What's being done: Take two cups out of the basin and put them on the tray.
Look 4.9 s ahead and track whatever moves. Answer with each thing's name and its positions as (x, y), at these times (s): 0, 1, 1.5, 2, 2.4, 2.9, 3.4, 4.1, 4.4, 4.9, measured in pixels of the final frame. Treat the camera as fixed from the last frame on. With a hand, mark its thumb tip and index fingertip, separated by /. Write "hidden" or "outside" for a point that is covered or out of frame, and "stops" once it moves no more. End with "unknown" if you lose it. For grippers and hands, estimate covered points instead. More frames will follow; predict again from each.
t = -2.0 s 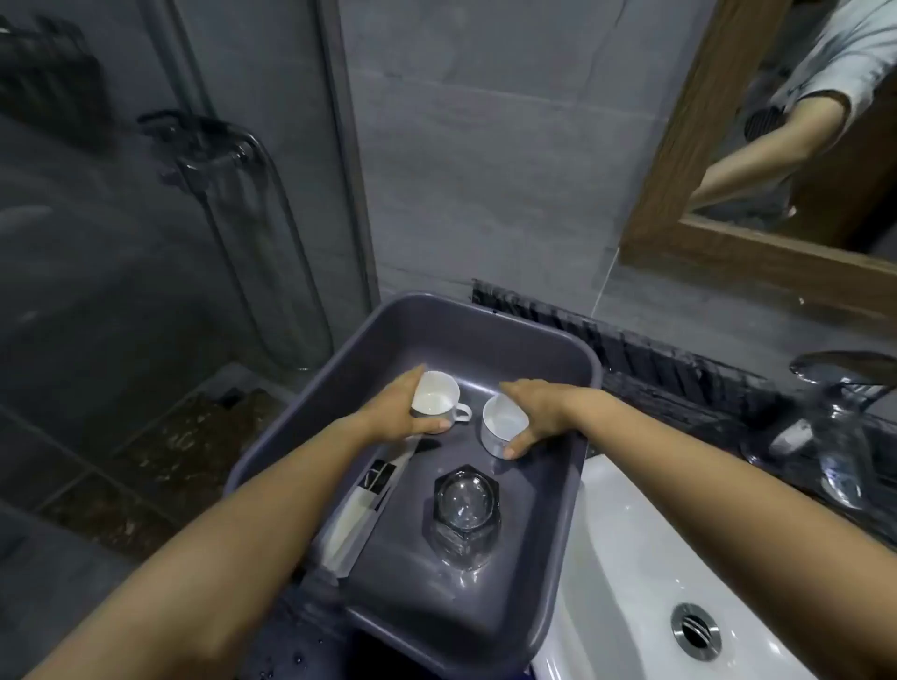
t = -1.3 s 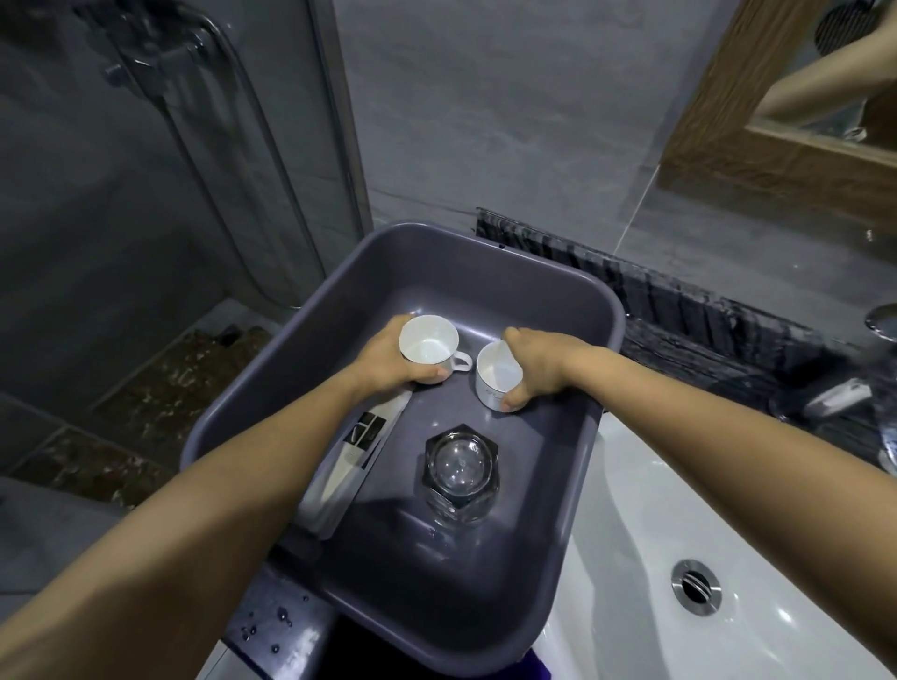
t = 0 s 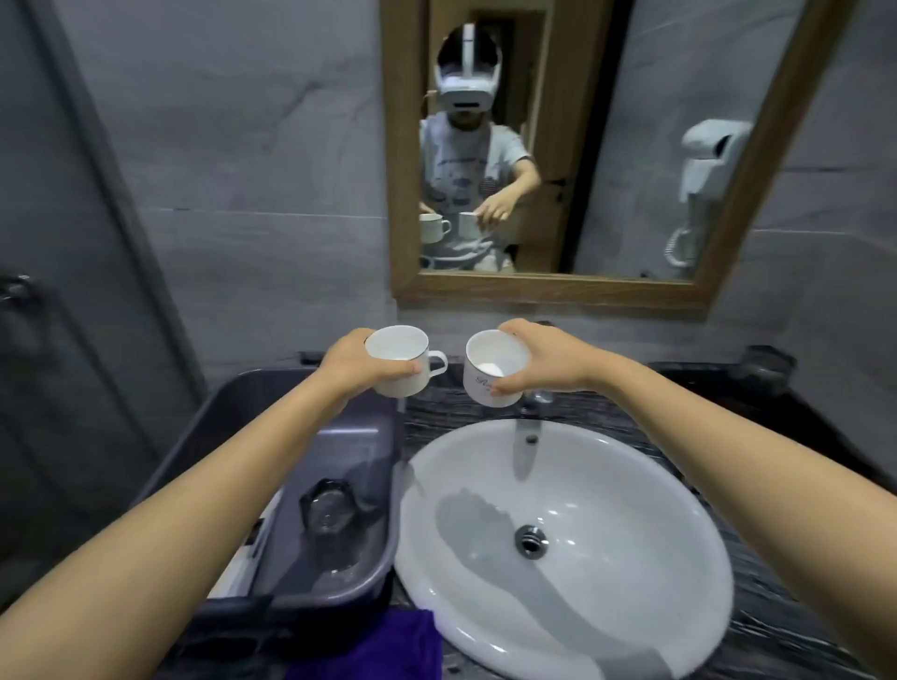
white cup: (398, 359) (713, 380) (730, 395) (730, 401) (720, 404) (708, 414) (709, 410) (713, 410) (716, 410) (724, 410)
white cup: (495, 367) (809, 407) (797, 421) (797, 422) (797, 419) stops
left hand: (427, 367)/(410, 348) (752, 388)/(710, 370) (761, 406)/(731, 385) (761, 411)/(732, 389) (761, 413)/(710, 391) (739, 423)/(694, 398) (741, 422)/(693, 394) (748, 422)/(693, 397) (750, 422)/(697, 397) (745, 410)/(692, 384)
right hand: (491, 385)/(492, 341) (821, 431)/(805, 393) (808, 440)/(791, 403) (813, 439)/(795, 400) (815, 435)/(796, 383) (792, 471)/(791, 452) (790, 474)/(784, 466) stops

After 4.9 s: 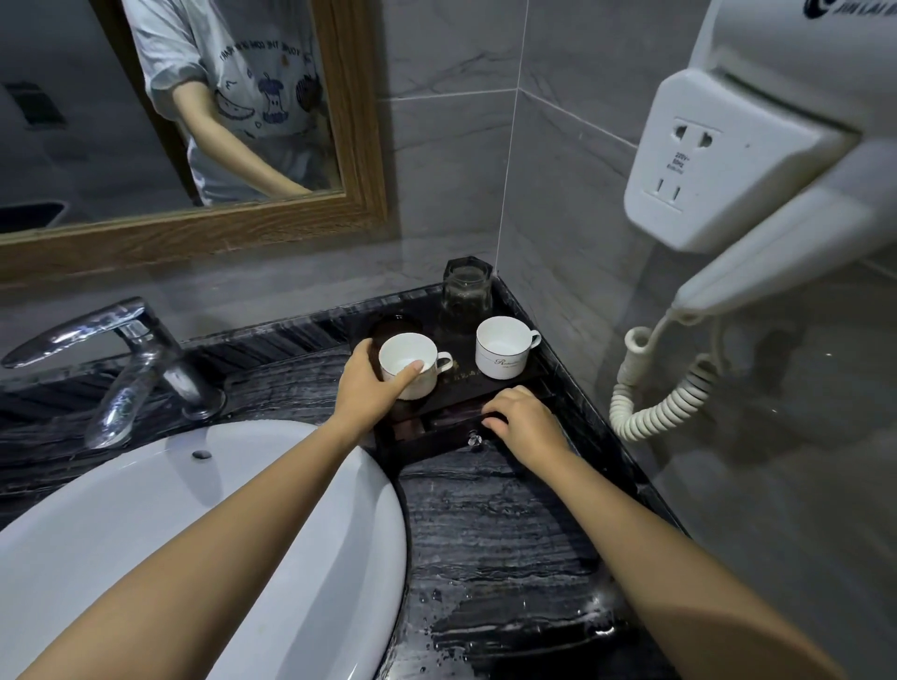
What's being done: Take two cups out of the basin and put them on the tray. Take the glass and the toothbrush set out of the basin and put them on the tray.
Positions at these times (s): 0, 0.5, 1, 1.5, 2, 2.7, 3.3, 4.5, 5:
clear faceted glass: hidden hidden hidden outside outside outside outside (26, 463) (332, 323)
white wrapped comb packet: hidden hidden hidden outside outside outside outside outside (175, 395)
left hand: (421, 362)/(375, 336) (320, 427)/(308, 405) (64, 491)/(91, 482) outside outside outside outside outside (190, 401)/(198, 381)
right hand: (484, 416)/(484, 406) (464, 447)/(469, 402) (239, 509)/(258, 482) outside outside outside outside outside/(71, 342) (313, 324)/(354, 256)

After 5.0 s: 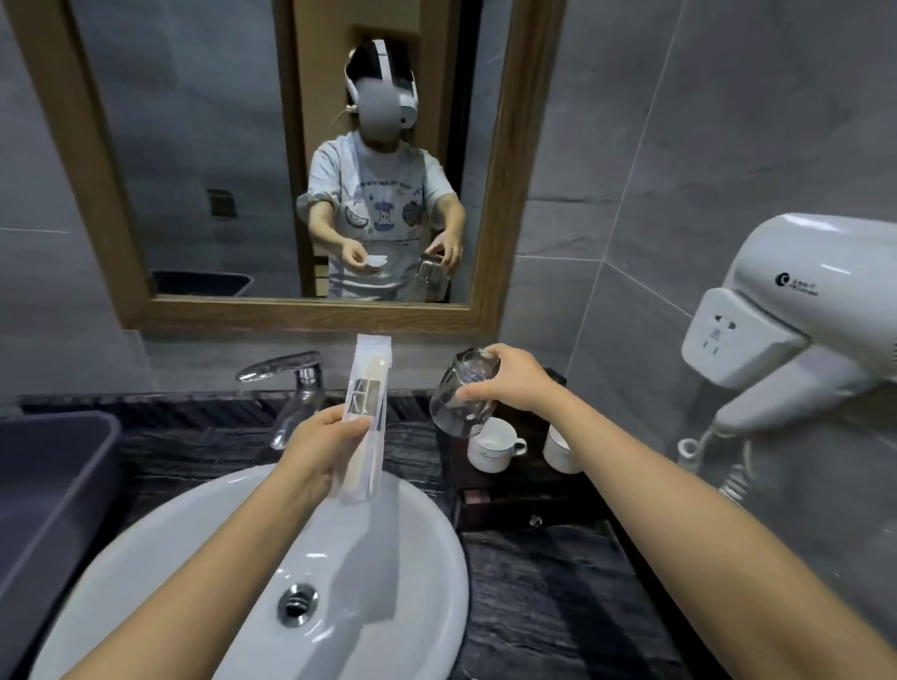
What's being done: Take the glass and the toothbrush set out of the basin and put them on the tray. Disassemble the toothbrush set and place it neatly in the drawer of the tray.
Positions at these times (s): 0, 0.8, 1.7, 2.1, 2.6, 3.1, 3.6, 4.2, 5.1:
clear faceted glass: (464, 393) (482, 384) stops
white wrapped comb packet: (364, 416) (384, 407) (387, 415) (392, 417) (417, 419) (439, 448) (437, 479) (476, 511) (516, 538)
dark tray drawer: (530, 510) (530, 510) (530, 510) (530, 510) (530, 510) (530, 510) (522, 507) (546, 525) (558, 558)
left hand: (369, 424)/(373, 412) (388, 418)/(391, 407) (392, 425)/(394, 417) (396, 426)/(398, 418) (421, 426)/(424, 419) (441, 456)/(445, 447) (440, 489)/(444, 478) (480, 519)/(484, 507) (514, 545)/(523, 543)
right hand: (456, 390)/(482, 351) (469, 381)/(500, 363) (464, 390)/(493, 371) (464, 393)/(496, 362) (480, 380)/(506, 361) (531, 497)/(536, 484) (527, 507)/(529, 498) (539, 532)/(544, 533) (558, 572)/(559, 568)

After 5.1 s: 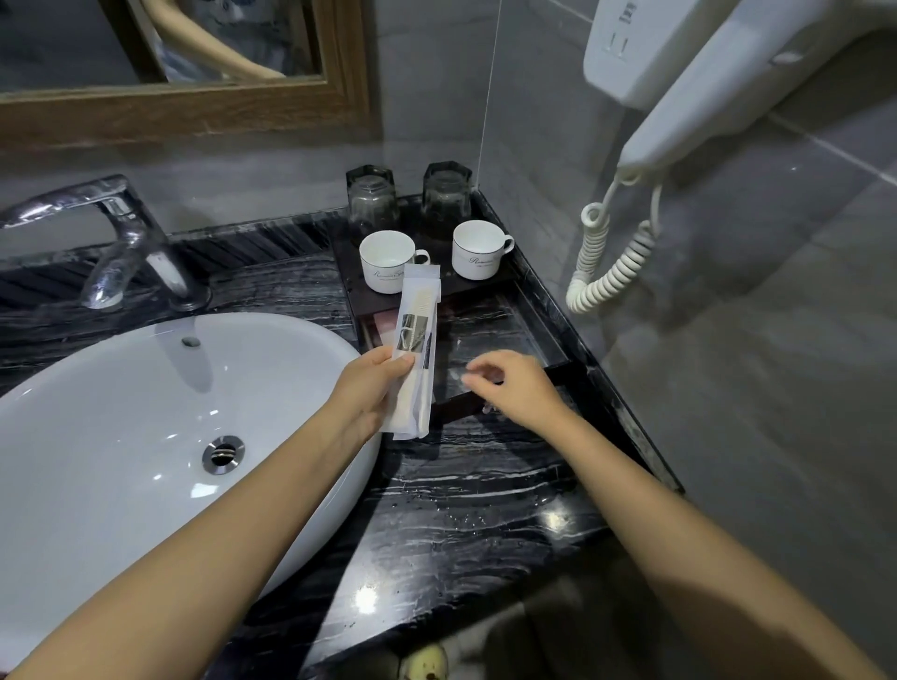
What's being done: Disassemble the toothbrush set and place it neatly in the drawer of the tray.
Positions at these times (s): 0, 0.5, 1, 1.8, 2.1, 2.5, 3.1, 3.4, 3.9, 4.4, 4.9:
white wrapped comb packet: (412, 351) (412, 331) (381, 330) (352, 335) (342, 324) (345, 354) (327, 352) (319, 352) (317, 351) (341, 343) (350, 341)
wrapped toothbrush packet: hidden (429, 344) (424, 307) (422, 336) (418, 286) (457, 279) (460, 322) (443, 337) (466, 338) (483, 329) (471, 333)
left hand: (414, 359)/(422, 354) (413, 340)/(427, 332) (386, 334)/(399, 323) (376, 322)/(376, 321) (368, 312)/(366, 311) (358, 331)/(370, 334) (333, 349)/(343, 339) (325, 348)/(338, 341) (324, 345)/(335, 338) (349, 337)/(359, 332) (359, 333)/(368, 328)
right hand: (463, 375)/(467, 371) (429, 345)/(430, 346) (448, 316)/(444, 318) (440, 335)/(437, 339) (438, 323)/(433, 299) (483, 275)/(475, 269) (466, 321)/(466, 322) (445, 337)/(456, 343) (461, 333)/(475, 339) (486, 339)/(495, 336) (488, 356)/(487, 341)

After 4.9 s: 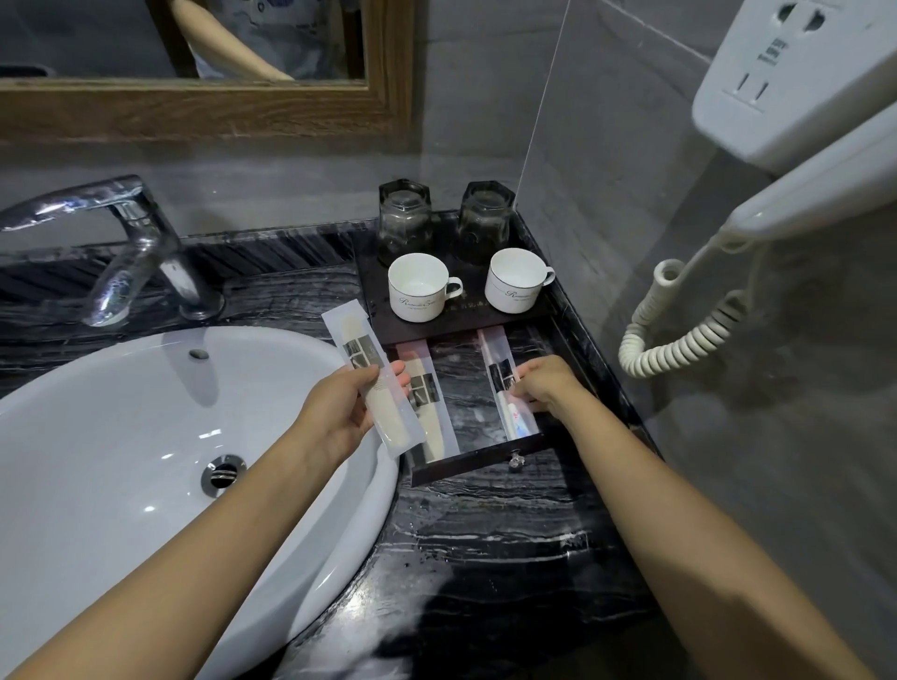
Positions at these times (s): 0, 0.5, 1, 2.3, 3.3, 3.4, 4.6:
white wrapped comb packet: (371, 376) (383, 379) (431, 373) (461, 388) (463, 387) (464, 388) (455, 350)
wrapped toothbrush packet: (506, 381) (508, 381) (502, 358) stops
left hand: (382, 369)/(391, 362) (391, 370)/(406, 363) (436, 368)/(443, 360) (403, 350)/(400, 322) (406, 353)/(400, 320) (405, 353)/(400, 321) (414, 364)/(401, 323)
right hand: (517, 397)/(518, 382) (519, 397)/(518, 384) (445, 379)/(440, 383) (487, 397)/(486, 395) (465, 402)/(481, 378) (466, 400)/(482, 376) (516, 454)/(518, 436)

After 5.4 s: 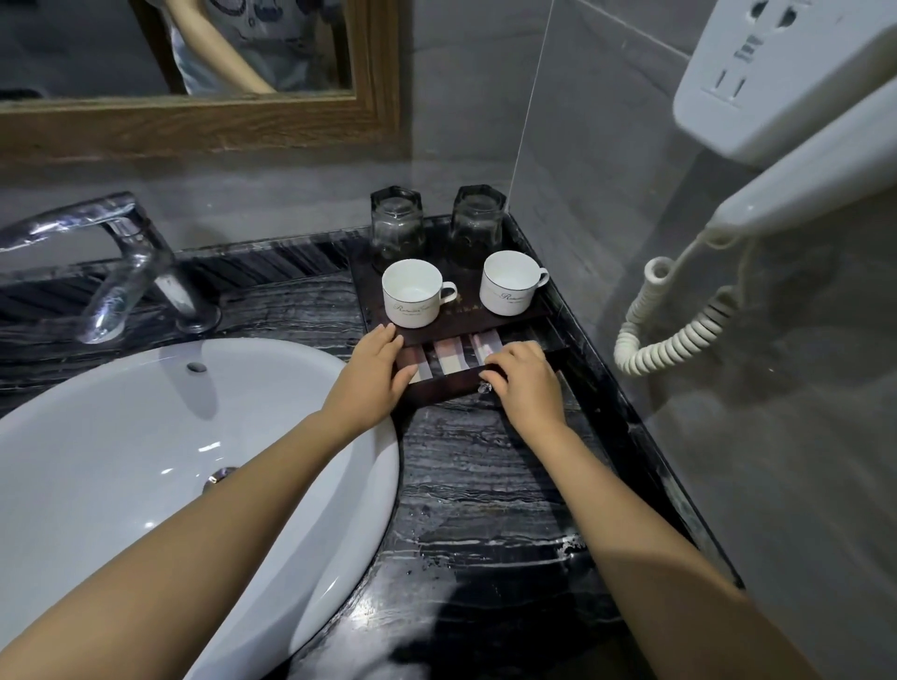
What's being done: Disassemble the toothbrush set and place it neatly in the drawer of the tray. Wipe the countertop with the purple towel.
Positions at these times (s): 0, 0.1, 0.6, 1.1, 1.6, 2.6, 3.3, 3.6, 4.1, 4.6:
dark tray drawer: (474, 366) (473, 366) (475, 363) (468, 350) (466, 348) (465, 370) hidden hidden hidden hidden
left hand: (413, 365)/(396, 330) (413, 365)/(396, 330) (413, 365)/(396, 330) (412, 367)/(397, 330) (412, 372)/(396, 331) (252, 480)/(249, 449) outside outside outside outside
right hand: (485, 373)/(490, 365) (487, 375)/(494, 360) (481, 383)/(485, 378) (472, 362)/(479, 352) (465, 364)/(478, 350) (325, 476)/(339, 449) outside outside outside outside

